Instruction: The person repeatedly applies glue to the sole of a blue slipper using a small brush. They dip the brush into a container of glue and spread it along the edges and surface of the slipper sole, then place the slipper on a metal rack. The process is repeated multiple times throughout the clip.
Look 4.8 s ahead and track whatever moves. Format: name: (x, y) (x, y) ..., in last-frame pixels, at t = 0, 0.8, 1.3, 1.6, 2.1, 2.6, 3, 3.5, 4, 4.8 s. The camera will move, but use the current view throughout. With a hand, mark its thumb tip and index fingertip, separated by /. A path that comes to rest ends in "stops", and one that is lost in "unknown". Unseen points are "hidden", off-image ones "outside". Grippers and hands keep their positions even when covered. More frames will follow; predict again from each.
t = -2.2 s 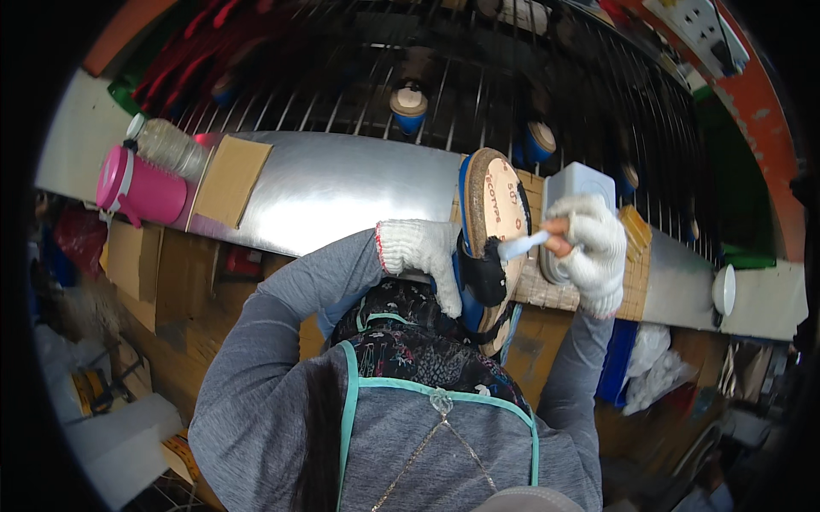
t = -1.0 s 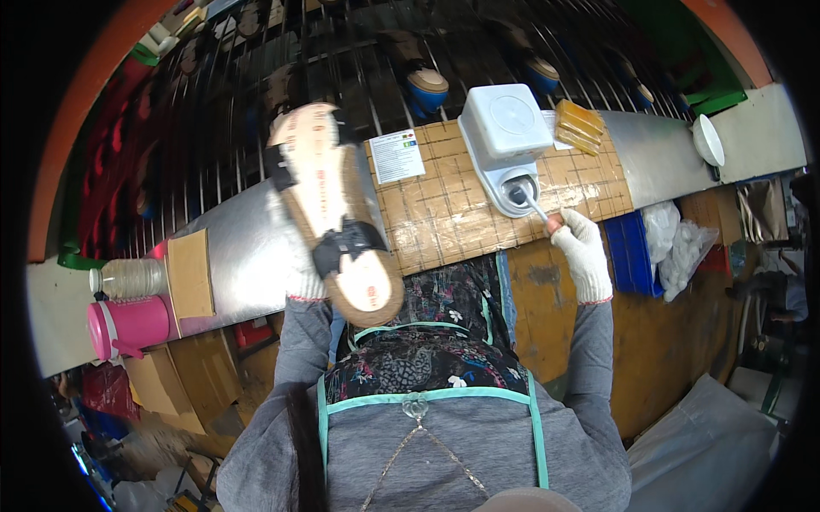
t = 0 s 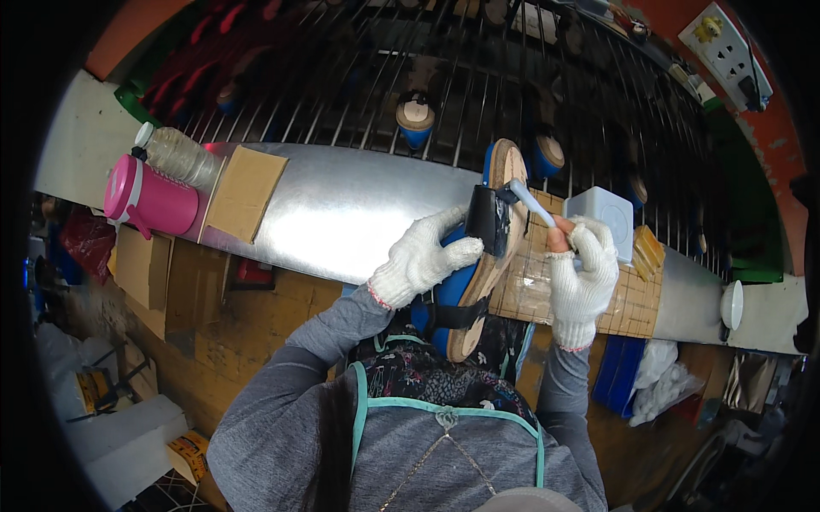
small white glue brush: (532, 205) (551, 217) (539, 215) (532, 224) (518, 253) (510, 284) (517, 270) (517, 267) (519, 275) (462, 273)
black-strapped sandal on blue last: (479, 253) (488, 242) (484, 244) (485, 237) (485, 217) (482, 215) (474, 223) (470, 218) (472, 222) (441, 315)
left hand: (483, 243)/(477, 215) (480, 187)/(498, 196) (483, 188)/(499, 197) (481, 182)/(494, 189) (481, 162)/(487, 168) (474, 155)/(490, 161) (467, 164)/(473, 173) (468, 164)/(466, 171) (469, 147)/(468, 173) (458, 254)/(509, 308)
right hand: (546, 233)/(556, 223) (557, 247)/(562, 238) (557, 246)/(568, 236) (548, 248)/(561, 237) (536, 274)/(547, 262) (534, 290)/(544, 279) (530, 291)/(534, 280) (537, 289)/(546, 278) (534, 292)/(541, 278) (486, 273)/(483, 249)

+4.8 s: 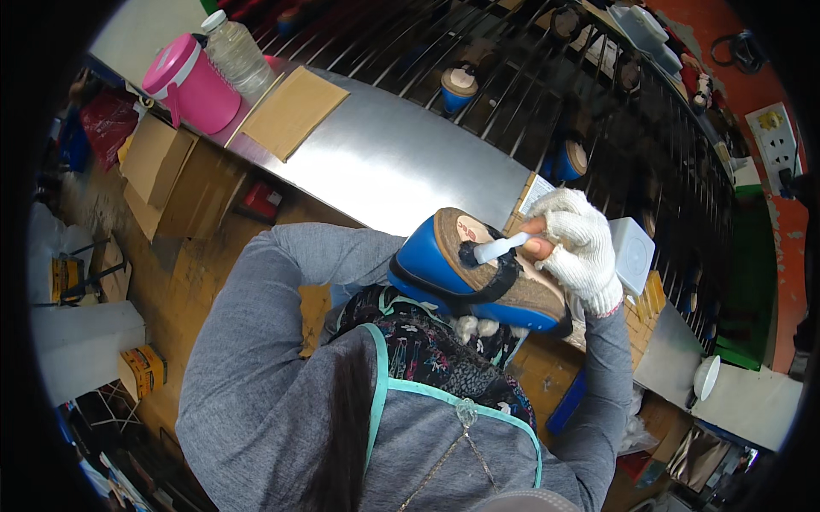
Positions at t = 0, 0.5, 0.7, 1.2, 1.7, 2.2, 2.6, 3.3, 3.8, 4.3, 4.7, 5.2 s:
small white glue brush: (500, 247) (499, 262) (521, 259) (506, 221) (494, 194) (540, 180) (529, 147) (465, 51) (560, 186) (591, 317) (590, 311) (587, 326)
black-strapped sandal on blue last: (480, 275) (472, 291) (479, 285) (511, 172) (442, 144) (355, 39) (352, 25) (355, 16) stops
black-strapped sandal on blue last: (460, 83) (460, 83) (460, 83) (460, 83) (460, 83) (460, 83) (460, 83) (444, 75) (451, 188) (463, 185) (408, 130) (472, 184)
left hand: (500, 228)/(531, 295) (508, 226)/(545, 304) (506, 222)/(546, 291) (478, 109)/(529, 132) (414, 118)/(468, 131) (342, 47)/(367, 44) (328, 28)/(343, 36) (373, 53)/(376, 55) (415, 182)/(452, 163) (418, 155)/(454, 131) (427, 164)/(425, 114) (481, 200)/(480, 169)
right hand: (524, 253)/(526, 231) (523, 263)/(526, 241) (554, 257)/(556, 238) (541, 250)/(551, 251) (526, 211)/(526, 203) (535, 199)/(528, 197) (527, 161)/(509, 162) (434, 73)/(460, 73) (523, 220)/(545, 186) (590, 341)/(593, 344) (584, 335)/(592, 333) (591, 336)/(581, 338)

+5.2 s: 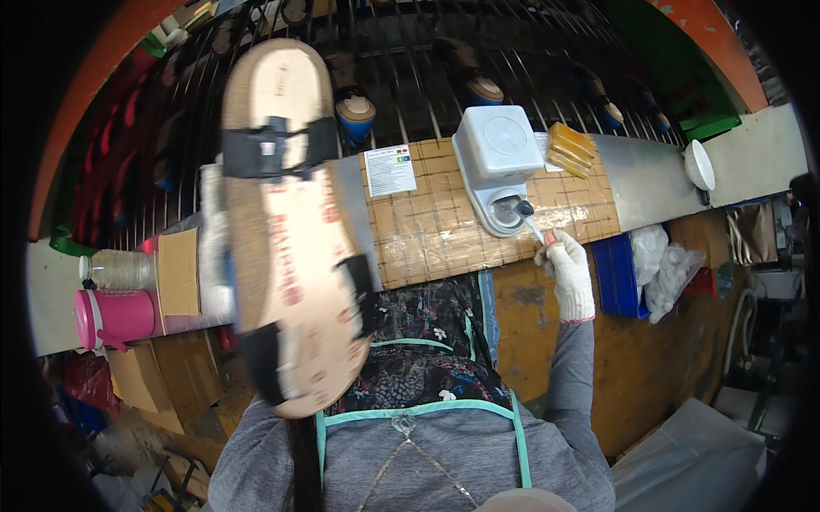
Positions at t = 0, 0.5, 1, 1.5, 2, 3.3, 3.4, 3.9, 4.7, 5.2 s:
small white glue brush: (534, 228) (450, 178) (412, 116) (412, 144) (422, 154) (421, 196) (429, 151) (430, 211) (401, 174) (395, 171)
black-strapped sandal on blue last: (297, 230) (369, 203) (363, 211) (364, 205) (367, 205) (362, 227) (358, 230) (352, 200) stops
left hand: (314, 235)/(285, 219) (376, 204)/(360, 195) (374, 225)/(366, 222) (370, 214)/(366, 212) (372, 214)/(371, 212) (371, 224)/(358, 213) (376, 231)/(348, 210) (370, 206)/(345, 193) (361, 209)/(357, 204) (357, 208)/(355, 203)
right hand: (544, 234)/(539, 242) (469, 205)/(473, 185) (438, 146)/(440, 127) (442, 161)/(440, 141) (455, 166)/(450, 143) (459, 188)/(453, 165) (450, 178)/(450, 160) (443, 230)/(437, 222) (438, 208)/(435, 181) (438, 198)/(433, 170)

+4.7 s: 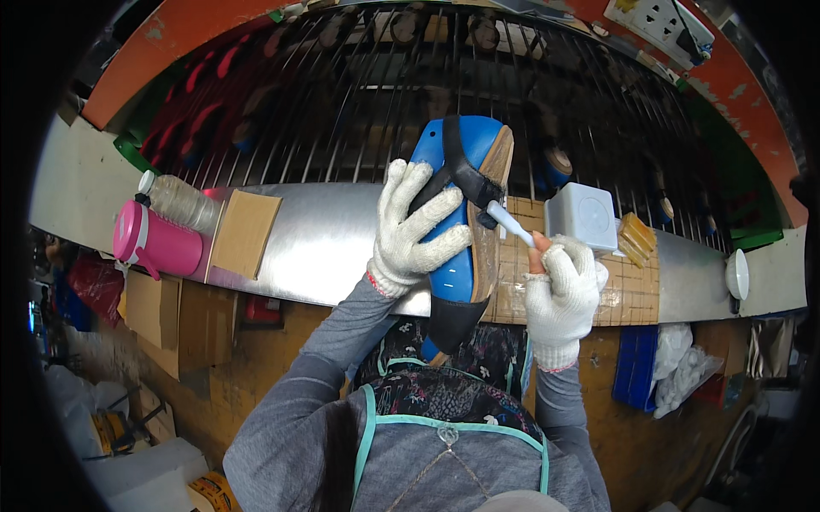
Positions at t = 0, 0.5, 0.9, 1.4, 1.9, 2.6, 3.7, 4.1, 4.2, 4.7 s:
small white glue brush: (510, 223) (508, 219) (505, 233) (506, 260) (517, 238) (503, 252) (513, 286) (507, 258) (505, 254) (497, 255)
black-strapped sandal on blue last: (461, 234) (460, 232) (459, 229) (455, 223) (454, 217) (442, 205) (458, 200) (448, 195) stops
left hand: (461, 240)/(469, 236) (457, 238)/(467, 235) (458, 235)/(464, 228) (462, 222)/(461, 211) (467, 217)/(452, 192) (457, 202)/(440, 181) (447, 193)/(446, 158) (439, 191)/(437, 157) (435, 189)/(433, 156) (443, 194)/(433, 152)
right hand: (530, 261)/(537, 239) (534, 253)/(541, 229) (527, 256)/(531, 237) (521, 278)/(525, 264) (524, 265)/(528, 252) (509, 281)/(509, 271) (514, 309)/(512, 298) (515, 288)/(518, 276) (515, 284)/(520, 272) (500, 279)/(504, 263)

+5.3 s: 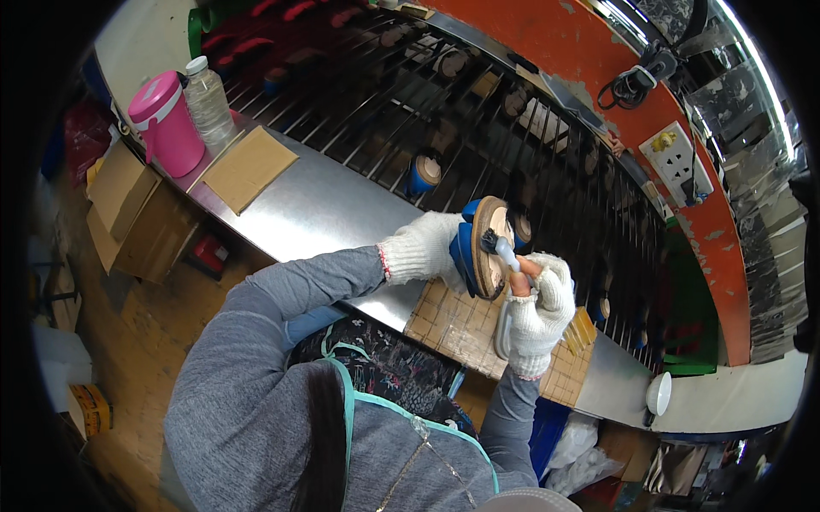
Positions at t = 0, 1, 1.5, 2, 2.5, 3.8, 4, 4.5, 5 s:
small white glue brush: (506, 253) (498, 288) (519, 308) (502, 308) (528, 338) (494, 302) (494, 289) (508, 267) (504, 286)
black-strapped sandal on blue last: (484, 246) (465, 311) (461, 307) (460, 318) (453, 307) (463, 296) (459, 296) (456, 292) (460, 298)
left hand: (457, 284)/(473, 242) (427, 361)/(472, 338) (437, 351)/(465, 326) (435, 364)/(465, 342) (433, 338)/(459, 312) (460, 269)/(464, 274) (463, 279)/(457, 271) (464, 289)/(453, 265) (468, 290)/(459, 274)
right hand: (506, 274)/(516, 259) (505, 306)/(509, 292) (521, 327)/(530, 316) (510, 318)/(515, 305) (532, 352)/(533, 345) (498, 323)/(508, 314) (497, 312)/(506, 305) (513, 294)/(523, 286) (511, 305)/(518, 298)

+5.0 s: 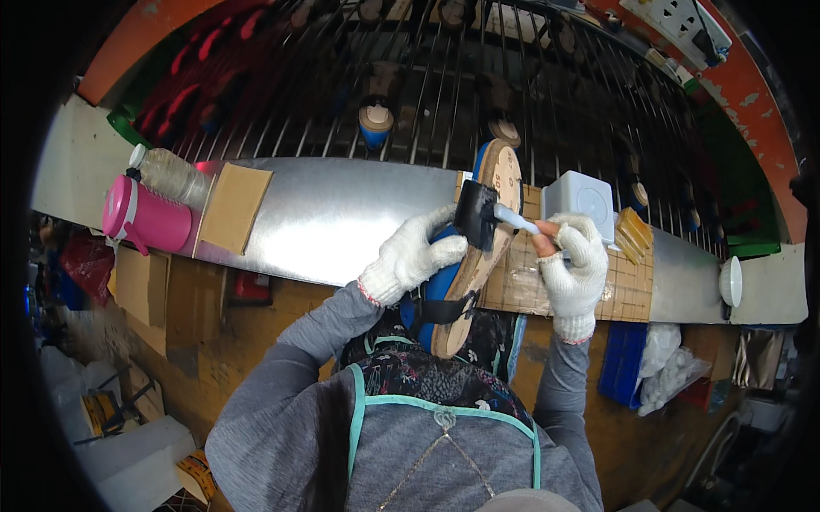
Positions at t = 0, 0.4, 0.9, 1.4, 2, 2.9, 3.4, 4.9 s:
small white glue brush: (515, 219) (521, 227) (510, 218) (500, 233) (491, 259) (499, 275) (503, 250) (450, 258)
black-strapped sandal on blue last: (470, 250) (471, 249) (465, 243) (460, 232) (461, 206) (449, 201) (455, 203) (430, 285)
left hand: (467, 242)/(465, 218) (463, 204)/(486, 214) (454, 193)/(476, 203) (453, 184)/(469, 190) (451, 158)/(460, 163) (445, 160)/(440, 158) (456, 167)/(441, 162) (422, 237)/(494, 272)
right hand: (531, 239)/(537, 227) (533, 245)/(540, 234) (525, 244)/(534, 234) (518, 252)/(526, 240) (509, 277)/(518, 264) (515, 295)/(522, 284) (520, 271)/(530, 260) (484, 243)/(479, 225)

